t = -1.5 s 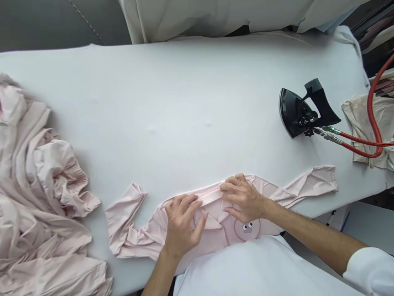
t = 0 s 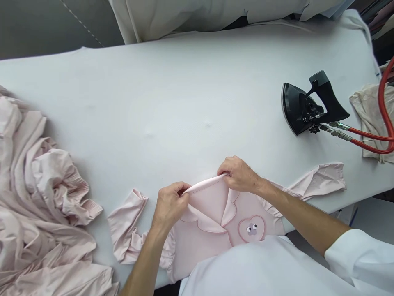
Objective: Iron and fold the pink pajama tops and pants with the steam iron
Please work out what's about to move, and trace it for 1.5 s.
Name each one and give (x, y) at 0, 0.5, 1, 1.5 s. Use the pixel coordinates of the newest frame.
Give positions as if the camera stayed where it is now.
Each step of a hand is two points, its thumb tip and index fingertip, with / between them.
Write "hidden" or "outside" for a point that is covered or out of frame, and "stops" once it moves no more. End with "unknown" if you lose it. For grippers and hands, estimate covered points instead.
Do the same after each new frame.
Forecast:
pink pajama top with heart patch: (214, 226) (213, 225) (214, 224) (215, 215)
left hand: (183, 197)/(193, 192) (185, 190)/(193, 188) (184, 183)/(188, 181) (205, 167)/(202, 165)
right hand: (230, 177)/(221, 180) (221, 180)/(210, 175) (218, 171)/(217, 163) (315, 83)/(333, 63)

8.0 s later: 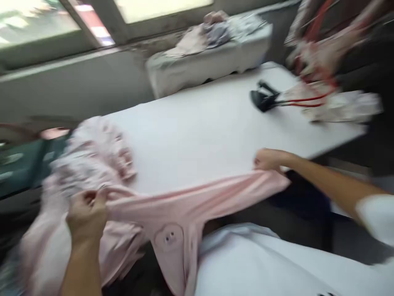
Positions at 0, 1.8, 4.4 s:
pink pajama top with heart patch: (182, 226) (195, 173) (203, 157)
right hand: (258, 163)/(266, 166) (241, 146)/(241, 146) (251, 136)/(244, 135)

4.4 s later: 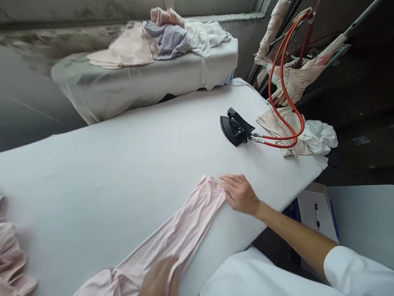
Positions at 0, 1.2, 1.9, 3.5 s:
black steam iron with red hoses: (235, 127) (233, 127) (233, 166) (261, 147)
pink pajama top with heart patch: (157, 259) (167, 231) (146, 279) hidden
right hand: (225, 196)/(216, 193) (226, 112)/(231, 109) (224, 162)/(234, 165) (195, 171)/(194, 156)

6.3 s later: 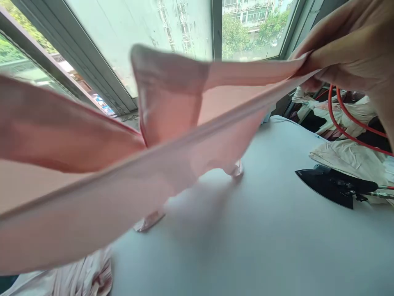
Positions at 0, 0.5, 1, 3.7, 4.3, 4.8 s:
black steam iron with red hoses: (332, 186) (332, 186) (332, 186) (255, 228) outside (234, 197)
pink pajama top with heart patch: (166, 156) (170, 128) (221, 255) (221, 258) (217, 261) (212, 243)
right hand: (277, 82)/(274, 75) (291, 30)/(283, 35) (350, 275)/(360, 287) (221, 255)/(232, 238) outside (216, 197)/(229, 197)

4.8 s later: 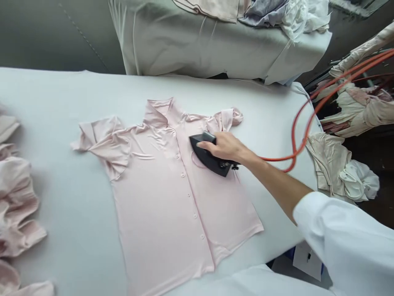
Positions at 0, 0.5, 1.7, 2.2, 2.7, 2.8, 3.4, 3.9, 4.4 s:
black steam iron with red hoses: (212, 155) (217, 162) (235, 257) (303, 158) stops
pink pajama top with heart patch: (180, 193) hidden (186, 201) (191, 215) (207, 256) (207, 256) (204, 259) (196, 261) (197, 258)
right hand: (200, 147)/(213, 152) (208, 155)/(219, 158) (232, 286)/(243, 273) (253, 226)/(254, 233) (277, 238)/(277, 236) (258, 195)/(260, 192) (209, 198)/(210, 193) (221, 203)/(221, 213) (222, 210)/(214, 209)

